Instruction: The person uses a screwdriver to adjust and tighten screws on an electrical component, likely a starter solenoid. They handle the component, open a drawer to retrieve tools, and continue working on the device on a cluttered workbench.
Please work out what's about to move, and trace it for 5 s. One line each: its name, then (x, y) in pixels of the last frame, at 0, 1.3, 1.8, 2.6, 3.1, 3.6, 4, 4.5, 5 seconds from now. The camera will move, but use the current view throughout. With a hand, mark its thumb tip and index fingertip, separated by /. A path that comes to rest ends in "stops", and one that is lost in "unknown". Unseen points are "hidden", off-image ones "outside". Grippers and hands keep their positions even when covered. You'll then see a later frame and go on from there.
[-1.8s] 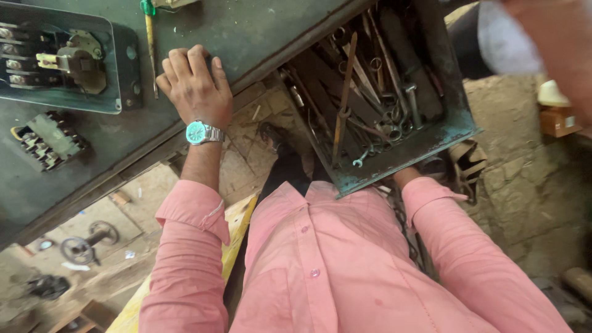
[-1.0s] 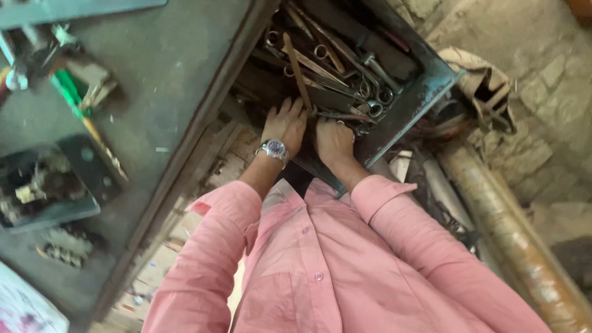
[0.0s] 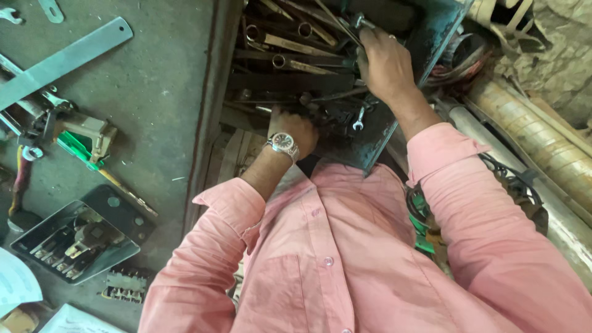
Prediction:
long rusty metal tool: (342, 25) (346, 43) stops
thin metal file: hidden (322, 108) (374, 64) (321, 118) hidden hidden hidden hidden hidden
flat silver wrench: (296, 45) (296, 45) (296, 45) (296, 45) (296, 45) (296, 45) (314, 62) (326, 94) hidden
left hand: (313, 133)/(302, 123) (304, 110)/(301, 105) (295, 100)/(299, 81) (308, 102)/(314, 80) (304, 120)/(310, 103) (300, 98)/(305, 69) (312, 99)/(320, 67) (323, 97)/(321, 72) (318, 103)/(315, 78)
right hand: (360, 51)/(362, 33) (341, 137)/(339, 125) (432, 90)/(424, 88) (327, 141)/(329, 137) (353, 115)/(346, 81) (336, 152)/(327, 135) (362, 107)/(356, 74) (351, 132)/(349, 101) (342, 79)/(342, 74)

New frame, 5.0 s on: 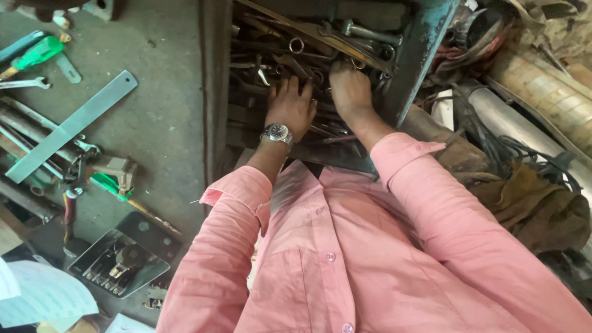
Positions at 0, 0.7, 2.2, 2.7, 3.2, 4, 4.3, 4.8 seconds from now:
black electrical contactor block with yellow wire: (155, 298) (155, 298) (155, 298) (155, 298) (155, 298) (155, 298) (155, 298) (184, 306)
left hand: (316, 102)/(309, 76) (272, 165)/(267, 150) outside outside outside (247, 285)/(245, 283) (201, 306)/(190, 314) (201, 314)/(151, 320)
right hand: (340, 72)/(340, 67) (427, 102)/(425, 102) (336, 66)/(331, 70) (325, 53)/(320, 56) (307, 75)/(305, 79) (309, 134)/(308, 122) (267, 189)/(263, 187) (202, 312)/(182, 306)

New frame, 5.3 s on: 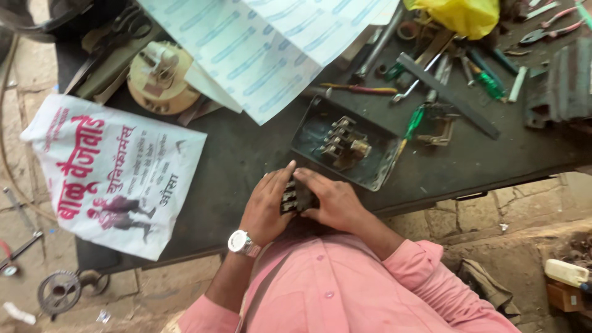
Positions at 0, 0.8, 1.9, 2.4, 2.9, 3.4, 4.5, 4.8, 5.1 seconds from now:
black electrical contactor block with yellow wire: (296, 195) (297, 186) (305, 186) (304, 181) (301, 182) (315, 177) (306, 177) (305, 175) (304, 183)
grey metal bracket frame: (438, 128) (438, 128) hidden (429, 107) (435, 102) (222, 135) (228, 121) stops
left hand: (294, 210)/(293, 162) (310, 213)/(299, 164) (302, 198)/(310, 173) (309, 205)/(318, 184) (321, 200)/(295, 175) (329, 198)/(305, 167) (317, 197)/(292, 174) (317, 194)/(291, 171) (314, 203)/(292, 178)
right hand: (305, 215)/(298, 172) (478, 17)/(434, 47) (425, 105)/(417, 100) (427, 106)/(434, 93) (444, 109)/(453, 91) (236, 131)/(220, 116) (399, 99)/(414, 96) (391, 100)/(407, 69) (419, 113)/(410, 103)

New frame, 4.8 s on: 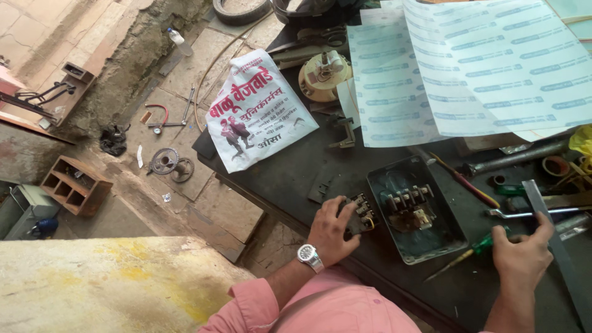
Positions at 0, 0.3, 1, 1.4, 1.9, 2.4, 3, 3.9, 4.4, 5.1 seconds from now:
black electrical contactor block with yellow wire: (361, 215) (354, 219) (349, 211) (353, 210) stops
long green-handled screwdriver: (468, 253) (478, 270) outside (371, 262) (366, 254) (364, 253) (369, 257) (391, 271) (395, 247) (405, 256)
narrow grey cover plate: hidden hidden (341, 212) (344, 212) (344, 211) (343, 214) (346, 214) (341, 215) (301, 163) (309, 158)
left hand: (357, 236)/(353, 202) (349, 240)/(350, 207) (342, 227)/(347, 196) (341, 228)/(349, 198) (342, 228)/(348, 198) (343, 231)/(350, 200) (343, 232)/(351, 202) (340, 233)/(343, 200) (305, 172)/(295, 157) (311, 150)/(307, 135)
right hand: (496, 229)/(538, 217) (511, 258)/(510, 244) outside (379, 297)/(386, 281) (373, 287)/(377, 267) (369, 294)/(373, 267) (378, 287)/(379, 268) (403, 304)/(405, 282) (403, 282)/(411, 261) (404, 291)/(414, 271)

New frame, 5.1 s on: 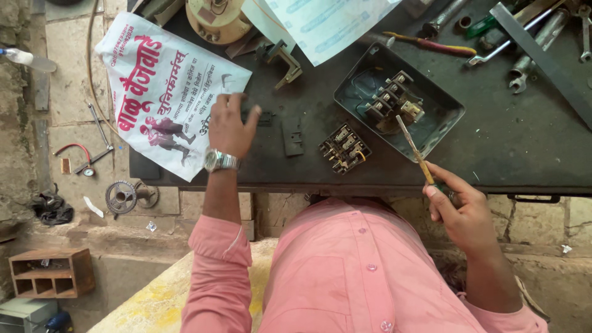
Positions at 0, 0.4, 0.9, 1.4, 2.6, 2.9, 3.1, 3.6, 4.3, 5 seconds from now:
black electrical contactor block with yellow wire: (344, 149) (344, 149) (353, 150) (328, 155) (295, 175) (283, 177) (276, 177) (265, 177) (249, 153) (235, 149)
long green-handled screwdriver: (423, 166) (419, 171) (413, 168) (406, 169) (294, 153) (273, 156) (269, 161) (305, 97) (325, 120) (353, 132)
narrow grey cover plate: (262, 118) (260, 120) (239, 115) stops
left hand: (260, 108)/(244, 95) (265, 129)/(259, 112) (354, 186)/(337, 141) (331, 177)/(302, 126) (275, 153)/(301, 143) (264, 154)/(292, 147) (260, 155)/(288, 150) (236, 152)/(270, 142) (266, 167)/(231, 128) (237, 153)/(198, 115)
right hand: (428, 191)/(427, 167) (424, 192)/(422, 170) (419, 186)/(418, 170) (414, 187)/(412, 170) (303, 167)/(304, 150) (289, 172)/(288, 153) (282, 169)/(281, 153) (318, 108)/(320, 94) (338, 135)/(341, 121) (359, 150)/(362, 139)

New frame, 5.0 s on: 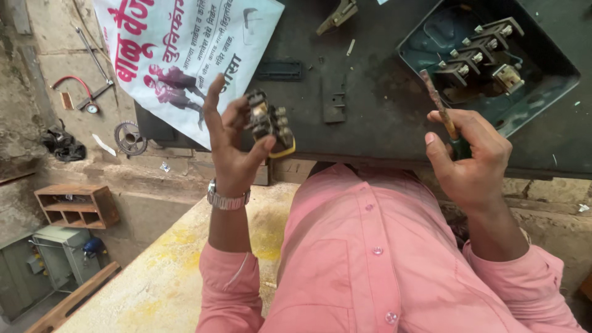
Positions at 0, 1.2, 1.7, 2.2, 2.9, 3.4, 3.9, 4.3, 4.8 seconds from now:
black electrical contactor block with yellow wire: (270, 125) (362, 245) (363, 240) (366, 210) (367, 206) (382, 190) (409, 165) (404, 166) (391, 158)
long green-handled screwdriver: (446, 118) (415, 117) (418, 110) stops
left hand: (275, 133)/(221, 77) (311, 290)/(326, 122) (317, 275)/(334, 130) (323, 217)/(364, 150) (326, 180)/(371, 151) (335, 169)/(377, 137) (361, 151)/(379, 128) (364, 153)/(380, 128) (365, 152)/(370, 128)
right hand: (431, 136)/(437, 121) (429, 151)/(425, 133) (442, 149)/(447, 141) (423, 246)/(405, 206) (412, 250)/(412, 166) (406, 240)/(410, 149) (432, 219)/(462, 131) (419, 208)/(462, 136) (412, 208)/(467, 150)

